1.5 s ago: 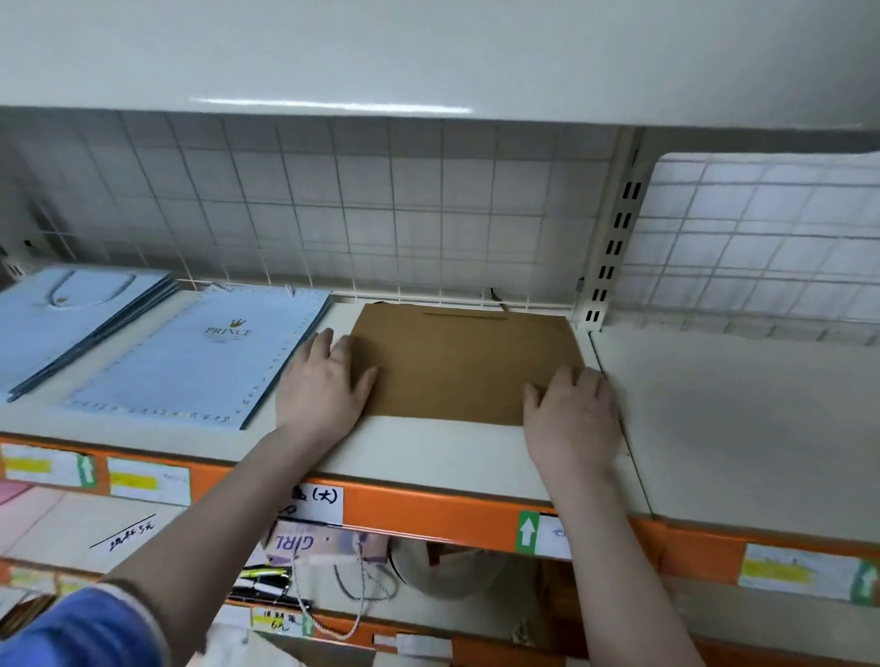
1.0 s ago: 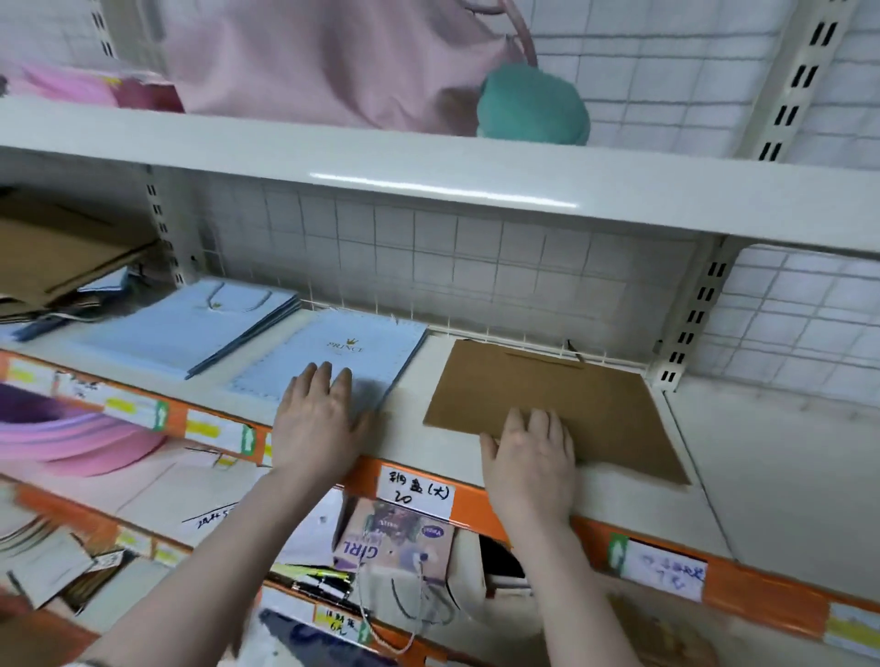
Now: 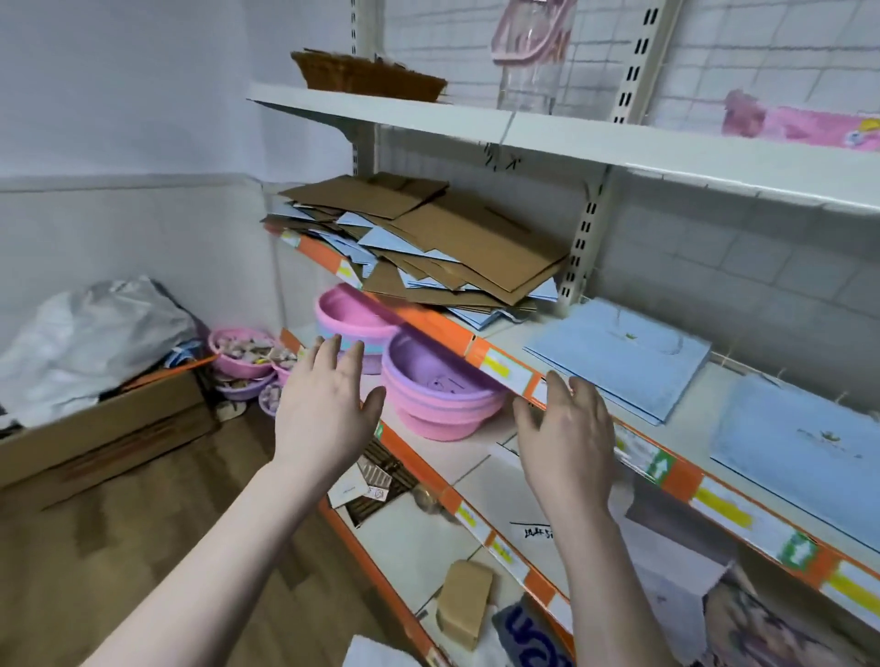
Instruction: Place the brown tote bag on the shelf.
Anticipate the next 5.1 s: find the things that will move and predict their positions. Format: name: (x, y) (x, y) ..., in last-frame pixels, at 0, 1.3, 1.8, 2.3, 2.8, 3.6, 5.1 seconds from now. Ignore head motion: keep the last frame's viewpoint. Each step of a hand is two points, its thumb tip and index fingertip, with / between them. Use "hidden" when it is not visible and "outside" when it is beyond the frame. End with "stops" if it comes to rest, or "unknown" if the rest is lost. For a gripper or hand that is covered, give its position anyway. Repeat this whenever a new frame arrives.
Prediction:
brown paper bag with looped rope handle: (369, 194) (369, 194) (371, 194) (368, 195) (341, 191) (312, 204) outside
left hand: (369, 405)/(348, 359) (341, 183)/(337, 170) (351, 192)/(344, 186) (348, 187)/(327, 183) (312, 174)/(300, 164) (285, 188)/(278, 187) (822, 433)/(782, 393)
right hand: (523, 402)/(553, 379) (393, 204)/(416, 210) (383, 205)/(416, 205) (383, 205)/(413, 195) (370, 193)/(404, 184) (347, 210)/(374, 206) outside

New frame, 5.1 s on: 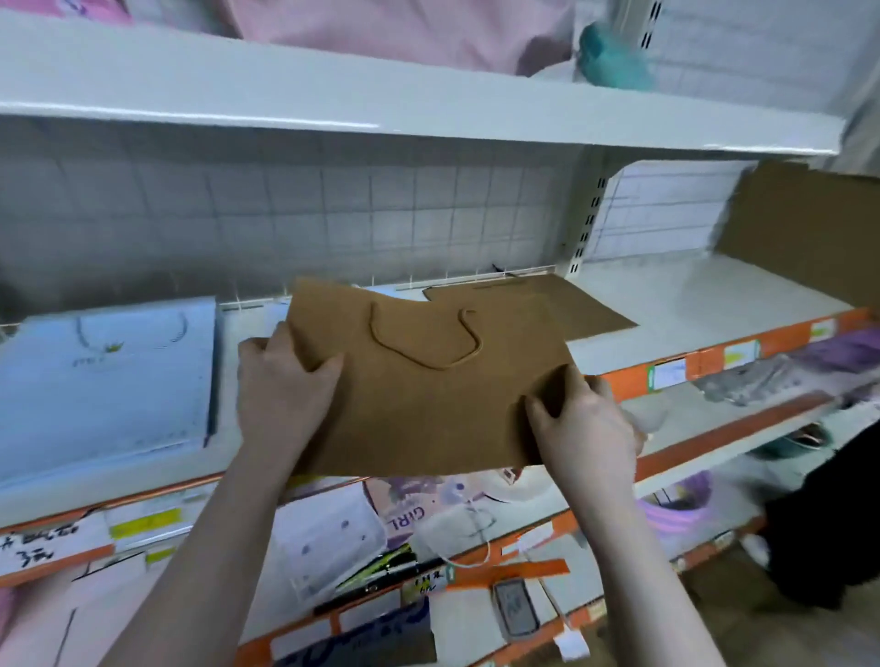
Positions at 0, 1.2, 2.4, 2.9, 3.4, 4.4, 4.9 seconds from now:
brown paper bag with looped rope handle: (426, 385) (519, 325) (511, 300) stops
left hand: (337, 349)/(293, 328) (496, 320)/(464, 318) (514, 334)/(477, 318) (424, 426)/(369, 406) unknown
right hand: (533, 389)/(563, 379) (601, 308)/(605, 309) (597, 331)/(599, 312) (532, 377)/(529, 340) outside/(202, 546) outside outside

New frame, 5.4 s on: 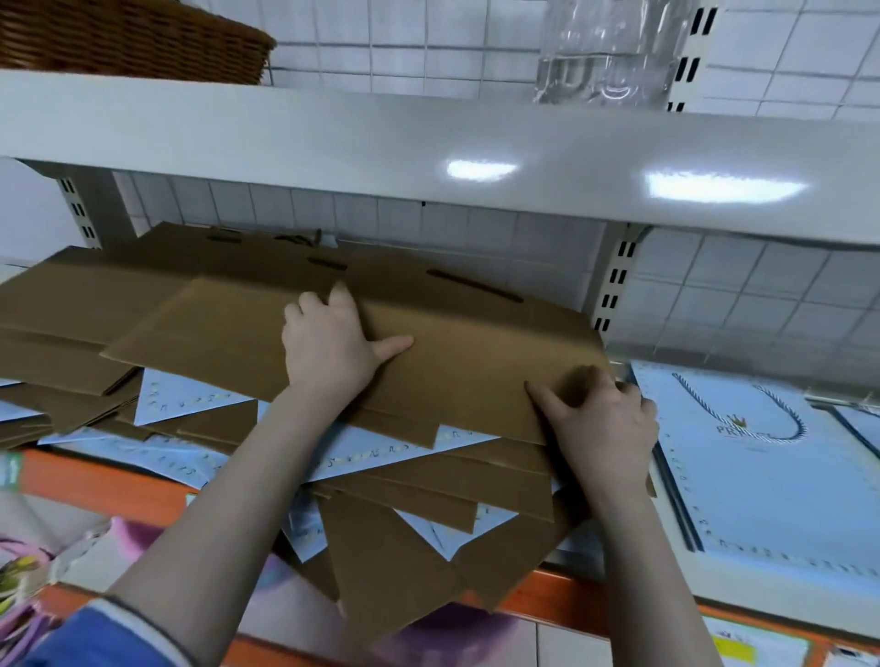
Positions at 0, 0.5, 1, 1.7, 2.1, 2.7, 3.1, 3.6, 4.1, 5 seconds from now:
brown paper bag: (461, 344) (452, 354) (512, 446) outside outside outside outside outside outside outside
left hand: (411, 334)/(336, 289) (359, 320)/(275, 260) (400, 437)/(293, 417) outside outside outside outside outside outside outside
right hand: (532, 379)/(585, 381) (556, 378)/(584, 382) (669, 445)/(695, 403) outside outside unknown

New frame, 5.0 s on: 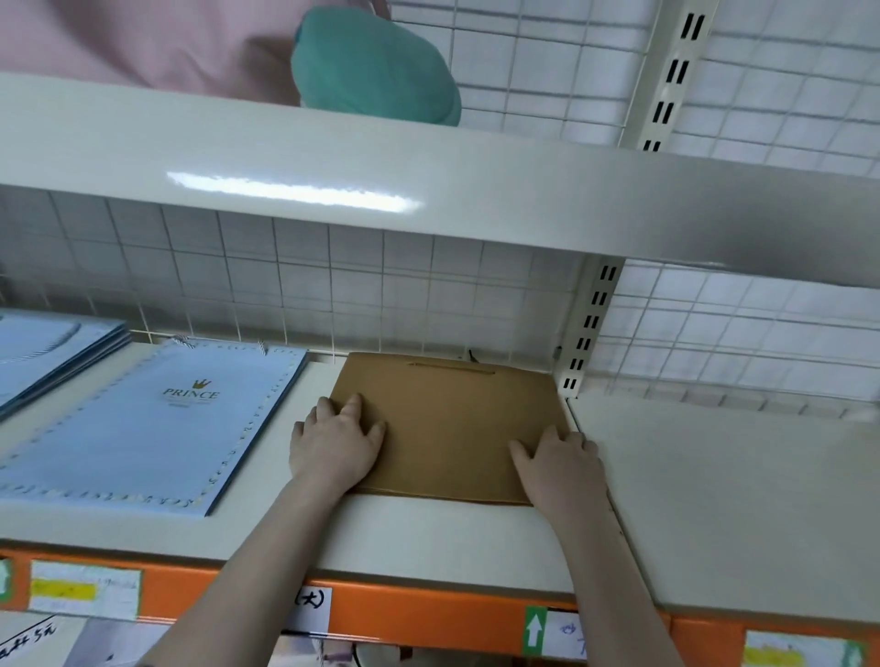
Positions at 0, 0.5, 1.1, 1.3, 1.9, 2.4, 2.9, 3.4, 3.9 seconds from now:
brown paper bag: (447, 426) (465, 416) stops
left hand: (380, 415)/(357, 393) (377, 420)/(343, 397) (113, 607)/(37, 584) outside unknown
right hand: (516, 437)/(549, 436) (515, 444)/(550, 420) (331, 539)/(365, 480) (168, 582)/(229, 490) outside outside outside outside outside

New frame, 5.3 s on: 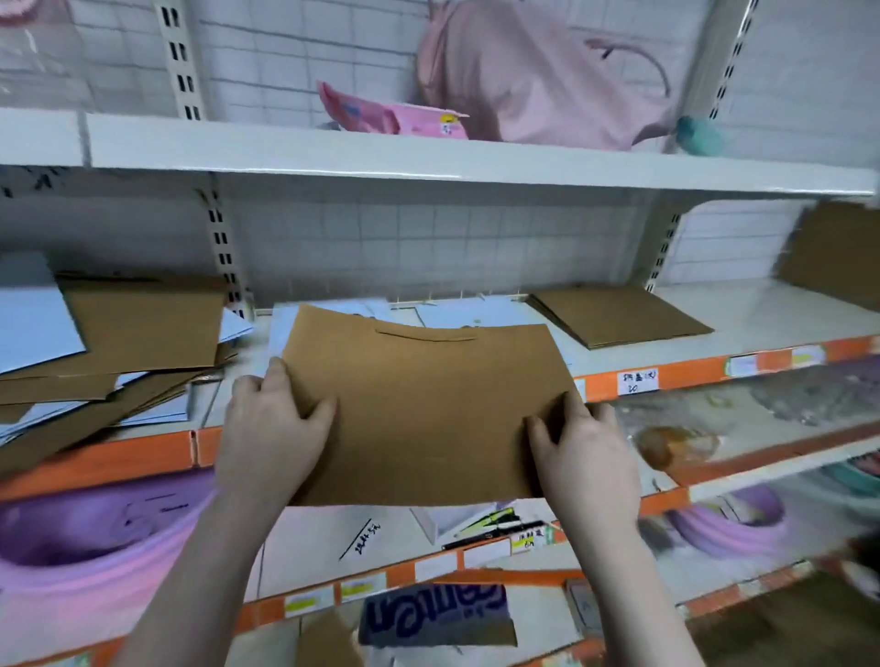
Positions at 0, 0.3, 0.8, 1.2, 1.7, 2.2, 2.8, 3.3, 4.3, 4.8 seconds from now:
brown paper bag: (419, 413) (530, 381) (648, 332) (725, 328) (767, 321) (752, 311) (735, 307) (749, 303) hidden hidden
left hand: (329, 400)/(278, 369) (462, 363)/(416, 338) (607, 308)/(566, 291) (691, 316)/(649, 302) (739, 319)/(700, 308) (721, 312)/(686, 305) (711, 309)/(677, 301) (723, 303)/(695, 292) (679, 472)/(640, 459) (477, 587)/(429, 608)
right hand: (533, 410)/(565, 398) (623, 380)/(645, 373) (719, 335)/(731, 341) (781, 322)/(784, 325) (805, 314)/(806, 318) (786, 308)/(788, 309) (769, 305)/(769, 306) (782, 303)/(778, 293) (684, 400)/(657, 374) (512, 424)/(486, 395)

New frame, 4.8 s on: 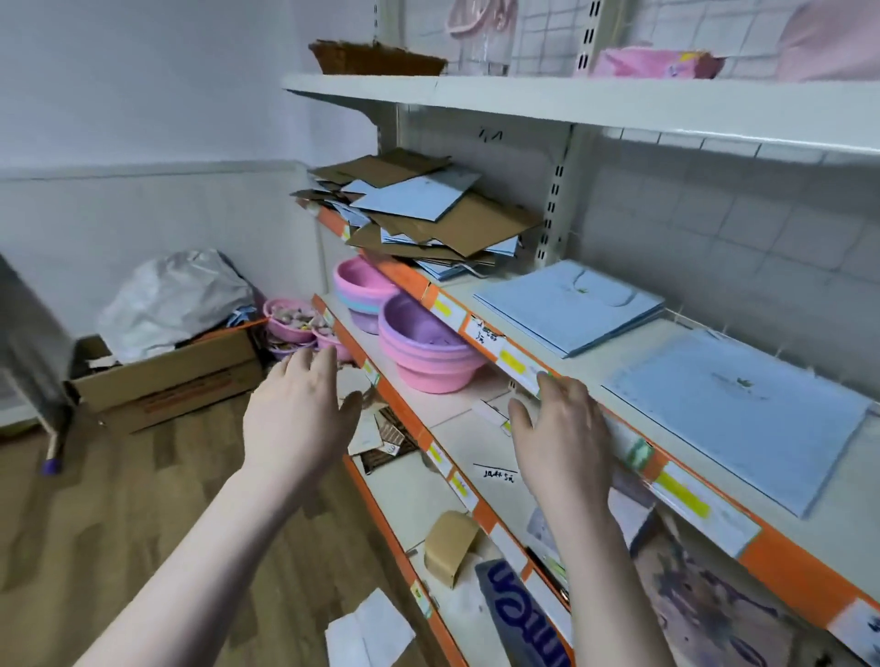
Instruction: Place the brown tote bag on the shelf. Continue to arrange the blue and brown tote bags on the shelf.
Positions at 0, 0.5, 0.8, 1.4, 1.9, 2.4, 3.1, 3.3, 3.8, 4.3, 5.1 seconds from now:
light blue PRINCE paper bag: (417, 194) (417, 194) (417, 194) (417, 194) (417, 194) (406, 204) (424, 207) (431, 207) (428, 211) (402, 216) (396, 196)
brown paper bag: (474, 224) (474, 224) (474, 224) (474, 224) (474, 224) (474, 224) (474, 224) (485, 242) (475, 265) (452, 244) (445, 210)
left hand: (355, 397)/(329, 366) (345, 266)/(329, 244) (325, 242)/(317, 221) (354, 199)/(353, 184) (391, 178)/(392, 171) (397, 181)/(400, 177) (409, 179)/(409, 184) (416, 180)/(406, 193) (415, 178)/(420, 173) (377, 174)/(387, 169) (371, 163)/(377, 156)
right hand: (519, 396)/(541, 369) (438, 274)/(456, 260) (413, 247)/(431, 237) (409, 212)/(429, 207) (423, 196)/(448, 198) (416, 201)/(445, 215) (442, 202)/(464, 216) (454, 208)/(475, 218) (451, 222)/(467, 232) (427, 215)/(444, 222) (410, 198)/(420, 209)

